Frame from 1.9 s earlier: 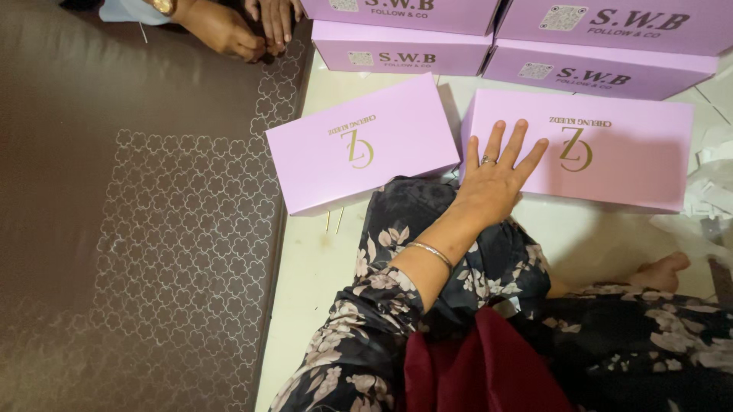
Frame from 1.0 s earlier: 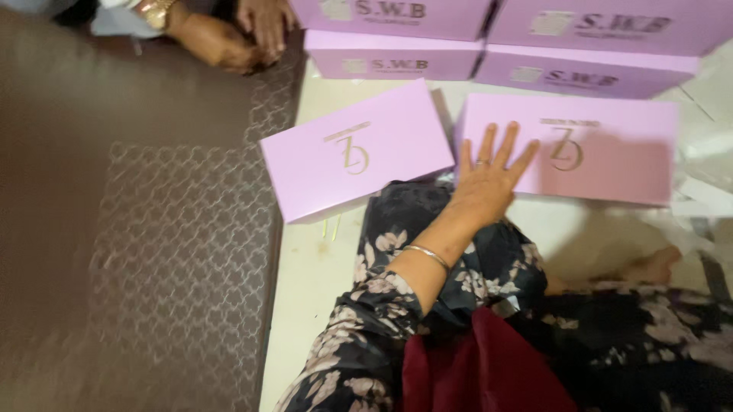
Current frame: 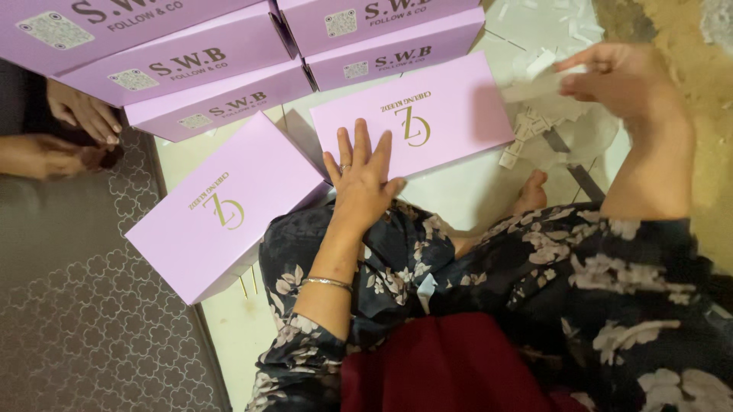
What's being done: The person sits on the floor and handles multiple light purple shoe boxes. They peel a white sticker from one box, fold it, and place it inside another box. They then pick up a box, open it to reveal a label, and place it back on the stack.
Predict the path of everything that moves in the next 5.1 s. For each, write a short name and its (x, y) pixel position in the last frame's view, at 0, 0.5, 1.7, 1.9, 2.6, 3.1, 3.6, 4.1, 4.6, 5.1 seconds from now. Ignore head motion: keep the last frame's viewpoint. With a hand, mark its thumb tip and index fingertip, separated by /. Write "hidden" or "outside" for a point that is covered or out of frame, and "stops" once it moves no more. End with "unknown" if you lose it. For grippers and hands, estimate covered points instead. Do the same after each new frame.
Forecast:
white sticker label strip: (536, 87) (430, 121) (442, 103) (435, 110) (424, 115) (420, 144) (414, 134) (449, 139) (421, 131) (405, 108)
left hand: (403, 181)/(387, 132) (419, 111)/(424, 107) (445, 107)/(441, 105) (440, 102)/(437, 102) (430, 115)/(432, 109) (421, 121)/(424, 119) (412, 117)/(414, 110) (404, 125)/(411, 126) (415, 136)/(417, 137) (411, 125)/(404, 120)
right hand: (560, 80)/(558, 69) (457, 111)/(441, 95) (464, 98)/(472, 94) (460, 104)/(468, 102) (442, 111)/(455, 106) (428, 117)/(440, 112) (430, 107)/(427, 104) (436, 122)/(429, 116) (424, 130)/(433, 112) (428, 130)/(431, 126)

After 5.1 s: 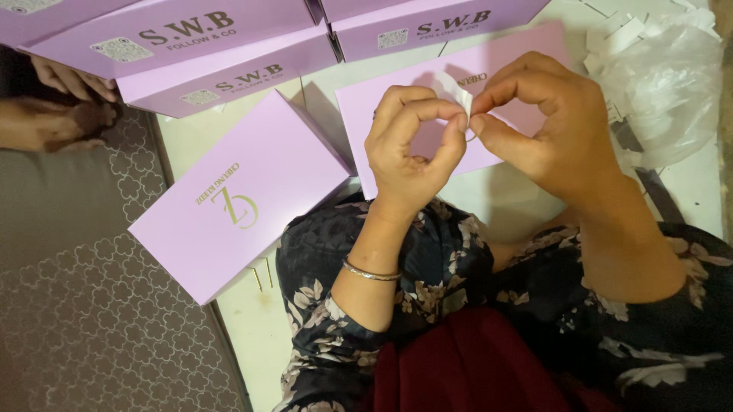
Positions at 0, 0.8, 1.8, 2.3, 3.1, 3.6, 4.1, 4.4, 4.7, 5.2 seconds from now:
white sticker label strip: (455, 94) (459, 95) (464, 108) (467, 100) (468, 107) (506, 120) (494, 142) (482, 128) (484, 158) (466, 118)
right hand: (481, 123)/(485, 118) (486, 118)/(488, 114) (483, 114)/(488, 97) (476, 112)/(491, 107) (488, 115)/(495, 115) (537, 79)/(511, 66) (490, 125)/(489, 123) (484, 119)/(491, 114) (474, 121)/(493, 117) (467, 116)/(489, 122)

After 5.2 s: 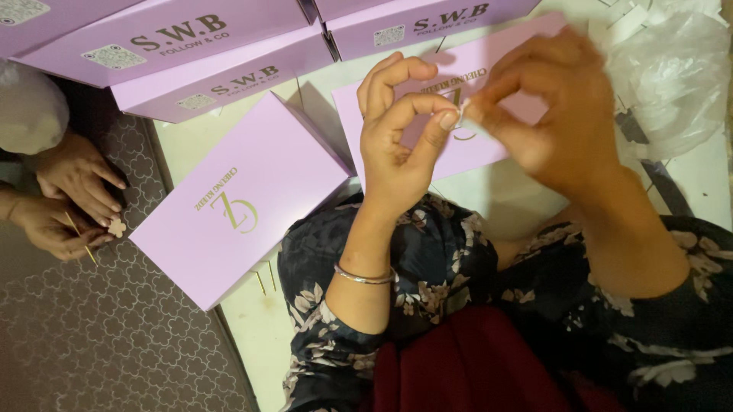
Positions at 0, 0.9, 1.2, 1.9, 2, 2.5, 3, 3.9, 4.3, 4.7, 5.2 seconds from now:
white sticker label strip: (466, 114) (490, 129) (474, 102) (477, 146) (477, 151) (479, 149) (477, 144) (451, 57) (461, 66) (462, 97) (463, 100)
left hand: (459, 115)/(453, 118) (456, 112)/(453, 114) (456, 113)/(453, 112) (457, 145)/(463, 145) (459, 150)/(462, 152) (465, 150)/(463, 156) (461, 146)/(464, 145) (457, 110)/(448, 104) (461, 113)/(450, 109) stops
right hand: (468, 112)/(490, 118) (470, 103)/(484, 98) (481, 97)/(473, 80) (481, 141)/(462, 88) (479, 145)/(455, 94) (482, 142)/(459, 93) (481, 139)/(460, 90) (489, 114)/(483, 108) (481, 110)/(484, 112) (474, 117)/(481, 116) (472, 114)/(484, 114)

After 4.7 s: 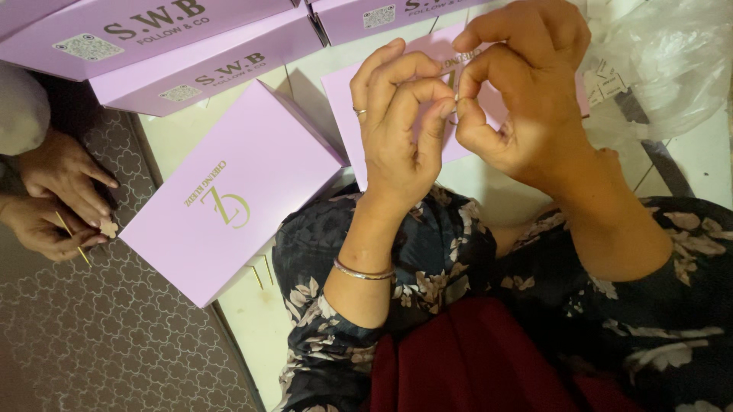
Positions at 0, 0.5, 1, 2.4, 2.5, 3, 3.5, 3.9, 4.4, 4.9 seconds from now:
white sticker label strip: (456, 80) (457, 83) (458, 56) (457, 60) (454, 52) (455, 56) (451, 52) (455, 56) (464, 48) (442, 71)
left hand: (454, 100)/(446, 96) (452, 97)/(445, 97) (452, 98)/(446, 97) (454, 101)/(451, 101) (454, 103)/(453, 104) (460, 107)/(459, 111) (459, 106)/(457, 113) (456, 108)/(455, 110) (435, 94)/(430, 89) (444, 98)/(441, 91)
right hand: (469, 102)/(476, 100) (467, 98)/(479, 97) (474, 96)/(479, 97) (473, 104)/(482, 101) (473, 106)/(484, 102) (474, 111)/(489, 108) (461, 109)/(485, 108) (480, 95)/(495, 95) (479, 93)/(486, 87) (478, 95)/(477, 94)

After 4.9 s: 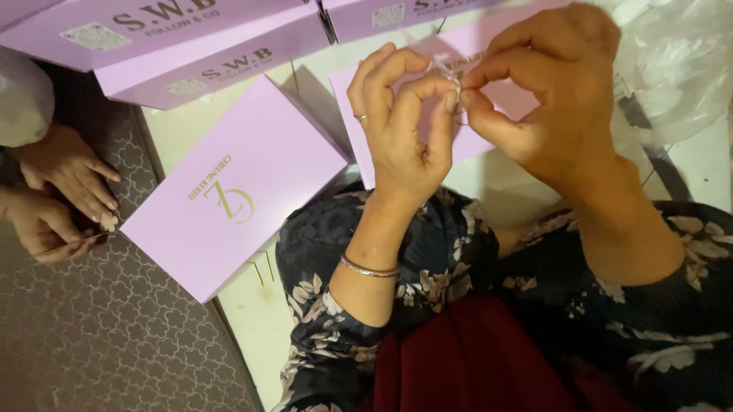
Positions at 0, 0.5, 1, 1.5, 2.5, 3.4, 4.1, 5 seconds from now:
white sticker label strip: (450, 71) (460, 96) (460, 96) (473, 87) (464, 66) (458, 108) (463, 111) (470, 62)
left hand: (451, 98)/(448, 91) (453, 103)/(451, 102) (456, 100)/(448, 95) (456, 104)/(455, 112) (447, 102)/(442, 93) (456, 115)/(446, 112) (461, 117)/(453, 114) (448, 103)/(444, 96)
right hand: (485, 96)/(485, 95) (471, 96)/(483, 100) (464, 97)/(480, 97) (500, 84)/(473, 59) (478, 83)/(495, 69) (464, 104)/(481, 109) (469, 113)/(485, 114) (504, 93)/(508, 86)

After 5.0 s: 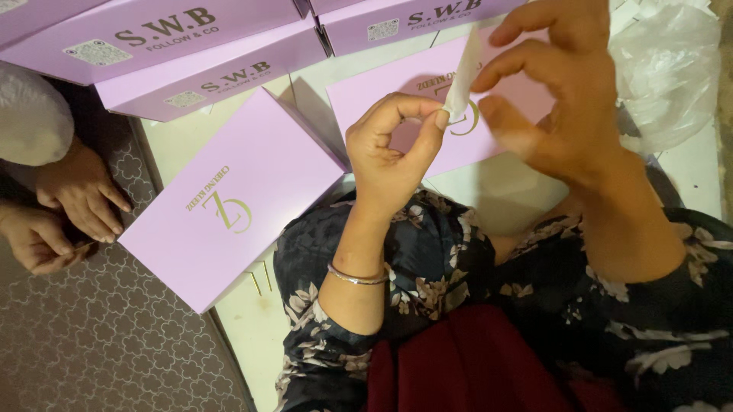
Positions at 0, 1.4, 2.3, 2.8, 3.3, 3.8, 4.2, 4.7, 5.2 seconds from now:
white sticker label strip: (463, 74) (462, 121) (461, 54) (474, 50) (471, 47) (449, 47) (433, 49) (429, 54) (452, 70)
left hand: (441, 113)/(438, 107) (454, 119)/(453, 115) (433, 109)/(434, 97) (439, 109)/(436, 92) (439, 112)/(440, 90) (429, 103)/(422, 80) (442, 111)/(432, 81) (449, 110)/(439, 83) (429, 107)/(430, 86)
right hand: (496, 103)/(500, 97) (469, 117)/(483, 106) (477, 82)/(508, 18) (470, 95)/(519, 24) (469, 87)/(513, 20) (464, 85)/(507, 41) (463, 94)/(483, 57) (465, 94)/(490, 58) (480, 83)/(503, 57)

